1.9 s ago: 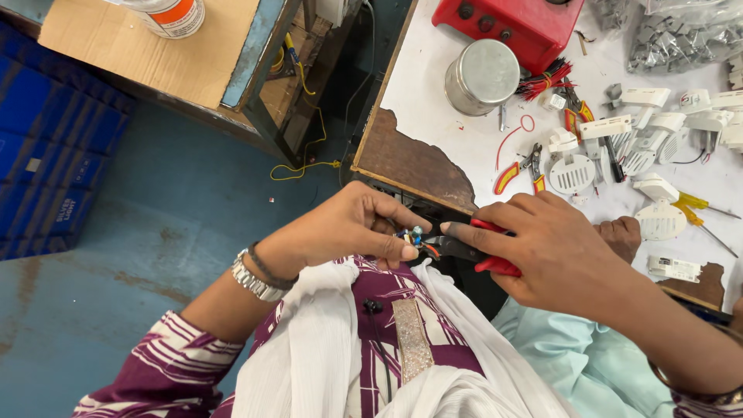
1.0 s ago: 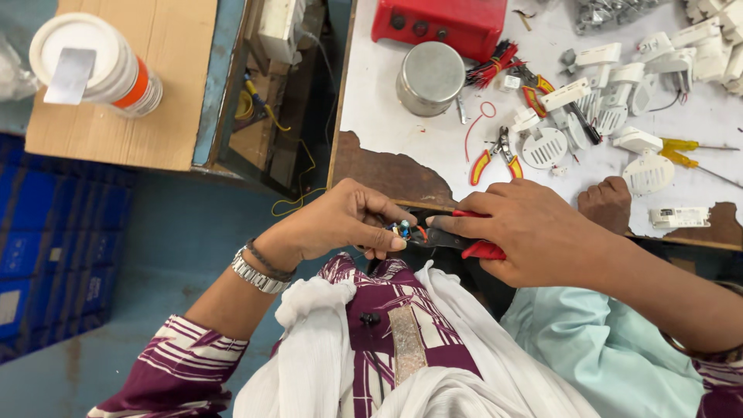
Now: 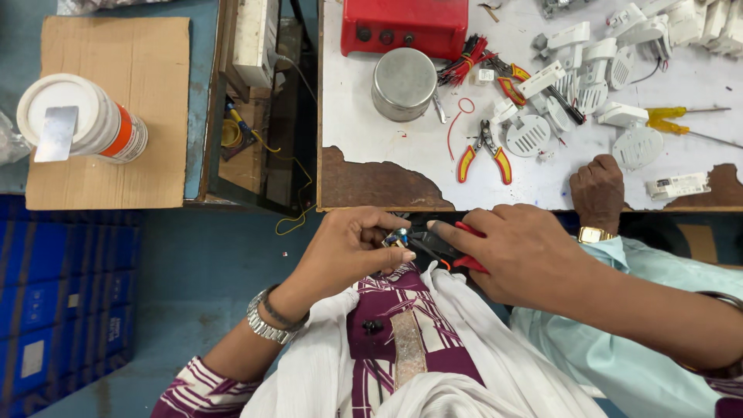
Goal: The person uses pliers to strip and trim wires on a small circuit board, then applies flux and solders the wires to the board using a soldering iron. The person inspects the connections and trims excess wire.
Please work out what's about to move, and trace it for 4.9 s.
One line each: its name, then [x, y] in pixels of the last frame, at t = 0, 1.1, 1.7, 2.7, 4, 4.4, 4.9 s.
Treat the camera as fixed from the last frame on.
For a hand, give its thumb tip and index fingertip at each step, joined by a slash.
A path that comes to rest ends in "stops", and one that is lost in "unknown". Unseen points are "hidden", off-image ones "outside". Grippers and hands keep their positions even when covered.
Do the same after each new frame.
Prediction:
small circuit board: [398, 238] [391, 246] [393, 240] [381, 189] [338, 257] [319, 271] [259, 323]
red-handled cutting pliers: [450, 248] [446, 244] [450, 237] [455, 194] [603, 102] [575, 101] [560, 127]
short red wire with black sleeve: [430, 252] [428, 250] [430, 242] [420, 194] [347, 221] [347, 221] [344, 232]
left hand: [407, 256]/[407, 231] [389, 263]/[403, 239] [394, 256]/[407, 234] [384, 207]/[396, 177] [341, 280]/[339, 245] [324, 284]/[319, 258] [269, 334]/[254, 310]
right hand: [465, 272]/[436, 228] [463, 266]/[427, 226] [476, 250]/[435, 224] [451, 208]/[433, 166] [595, 85]/[589, 91] [575, 92]/[586, 76] [362, 229]/[357, 223]

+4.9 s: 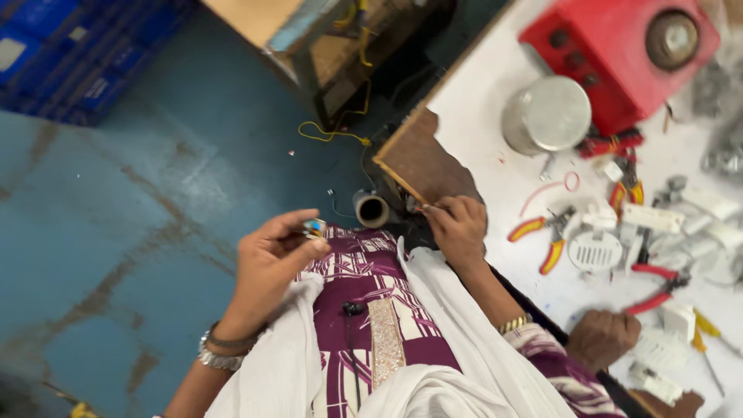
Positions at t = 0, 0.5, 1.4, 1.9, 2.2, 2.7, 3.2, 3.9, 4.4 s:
small circuit board: [315, 229] outside outside outside hidden hidden hidden hidden hidden
short red wire with black sleeve: [416, 207] [141, 225] outside outside outside outside hidden hidden hidden
left hand: [318, 244]/[316, 214] [10, 277]/outside outside outside unknown
right hand: [426, 213]/[429, 206] [153, 234]/[147, 206] outside outside outside unknown

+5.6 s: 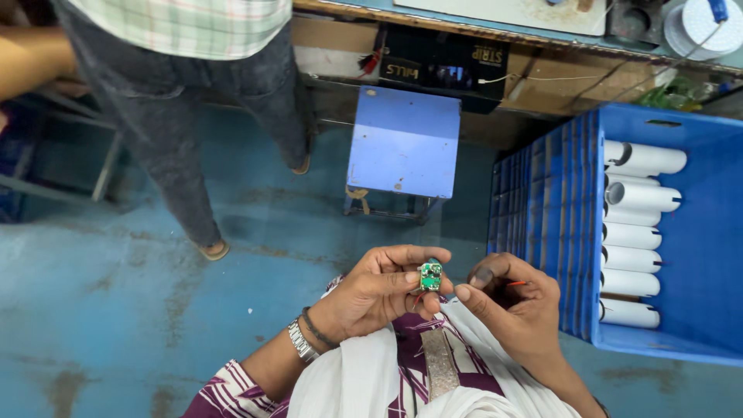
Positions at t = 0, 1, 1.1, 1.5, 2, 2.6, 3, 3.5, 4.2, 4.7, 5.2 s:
small circuit board: [431, 275] [603, 212] [606, 210] [465, 179] [428, 106] outside outside outside outside outside outside
short red wire with black sleeve: [511, 286] [661, 241] [667, 241] [557, 105] [483, 14] outside stops
left hand: [415, 273]/[445, 257] [576, 224]/[584, 208] [578, 223]/[585, 206] [449, 192]/[451, 175] [424, 120]/[422, 110] [398, 11]/outside [388, 25]/[376, 4] [391, 18]/[380, 8] outside outside outside
right hand: [463, 291]/[477, 288] [598, 234]/[600, 208] [609, 237]/[621, 200] [537, 205]/[525, 203] [489, 20]/[486, 19] [443, 98]/[446, 102] [451, 75]/[445, 80] [508, 82]/[492, 83] [536, 75]/[525, 62] [532, 53]/[516, 40] [528, 45]/[515, 33]

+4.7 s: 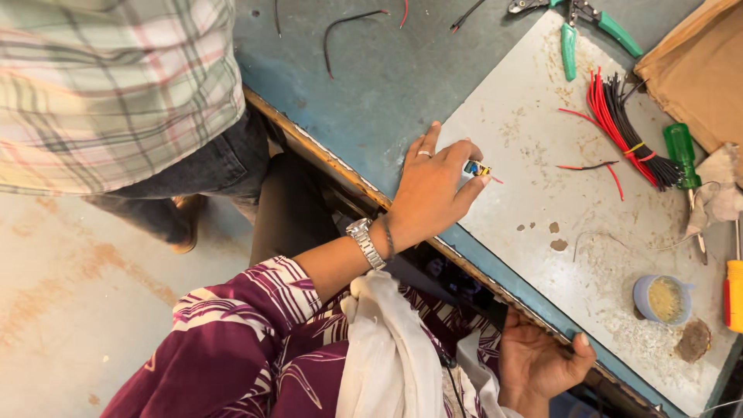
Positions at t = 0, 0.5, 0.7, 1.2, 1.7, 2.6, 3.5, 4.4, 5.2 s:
small circuit board: [476, 170] [497, 179] [492, 166] stops
short black two-core cable: [333, 24] [333, 24] [333, 24] [333, 24] [368, 94] [433, 224] [443, 235] [440, 246] [423, 269]
left hand: [484, 179]/[475, 155] [496, 197]/[497, 175] [457, 160]/[473, 109] [342, 68]/[355, 41] [406, 105]/[399, 100] [452, 254]/[452, 240] [430, 235]/[448, 240] [449, 262]/[451, 257] [439, 275]/[445, 265]
right hand: [582, 334]/[570, 286] [582, 331]/[572, 279] [580, 327]/[571, 274] [578, 330]/[577, 277] [576, 348]/[547, 303] [462, 267]/[477, 244] [422, 297]/[424, 296] [464, 314]/[471, 297] [611, 307]/[710, 316]

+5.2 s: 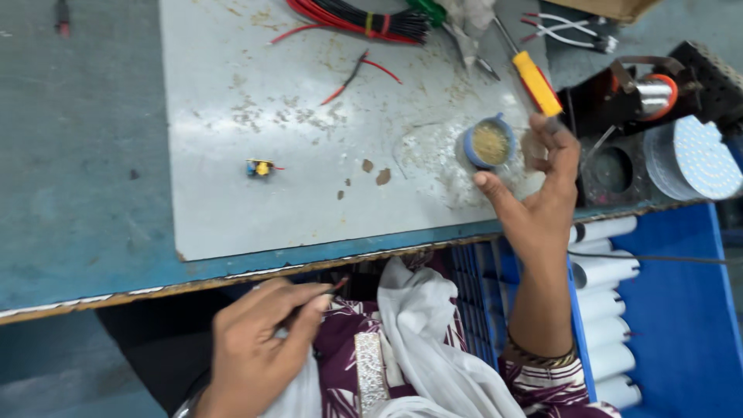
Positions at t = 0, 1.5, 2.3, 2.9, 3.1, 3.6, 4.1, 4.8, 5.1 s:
short black two-core cable: [304, 308] [357, 282] [356, 277] [331, 281] [295, 292] [328, 297] [399, 311] [414, 287] [417, 282]
small blue flux cup: [489, 143] [391, 273] [389, 276] [441, 202] stops
blue-handled soldering iron: hidden hidden hidden hidden outside outside [568, 289] [493, 278] [494, 276]
left hand: [323, 299]/[320, 284] [374, 278]/[363, 276] [373, 273]/[364, 270] [355, 276]/[352, 273] [324, 293]/[325, 281] [343, 310]/[343, 299] [403, 312]/[404, 312] [423, 291]/[418, 288] [424, 288]/[418, 286]
right hand: [475, 176]/[539, 127] [399, 296]/[473, 207] [395, 297]/[473, 205] [431, 228]/[497, 153] [549, 214]/[606, 185] outside [601, 279]/[578, 279] [521, 263]/[507, 281] [522, 262]/[507, 278]

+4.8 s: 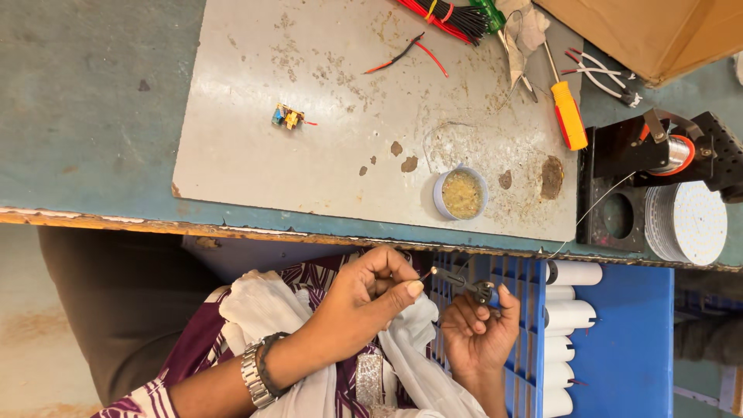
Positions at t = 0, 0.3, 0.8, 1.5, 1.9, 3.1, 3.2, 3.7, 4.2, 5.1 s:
short black two-core cable: [416, 280] [418, 277] [420, 275] [421, 274] [423, 272] [423, 268] [423, 268] [422, 271] [416, 287] [390, 303]
blue-handled soldering iron: [483, 293] [485, 290] [486, 290] [490, 290] [489, 288] [488, 287] [488, 287] [530, 296] [641, 349] [528, 374]
left hand: [417, 288]/[410, 286] [417, 286]/[411, 284] [418, 284]/[412, 283] [417, 281]/[413, 283] [413, 272]/[412, 282] [414, 267]/[413, 278] [414, 267]/[413, 278] [410, 271]/[410, 281] [414, 299]/[410, 297] [413, 300]/[400, 304]
right hand: [505, 287]/[490, 300] [507, 285]/[490, 297] [506, 284]/[490, 295] [510, 285]/[494, 295] [507, 283]/[490, 291] [506, 283]/[490, 291] [505, 283]/[489, 293] [550, 295]/[536, 297] [694, 378]/[657, 362] [578, 389]/[547, 380]

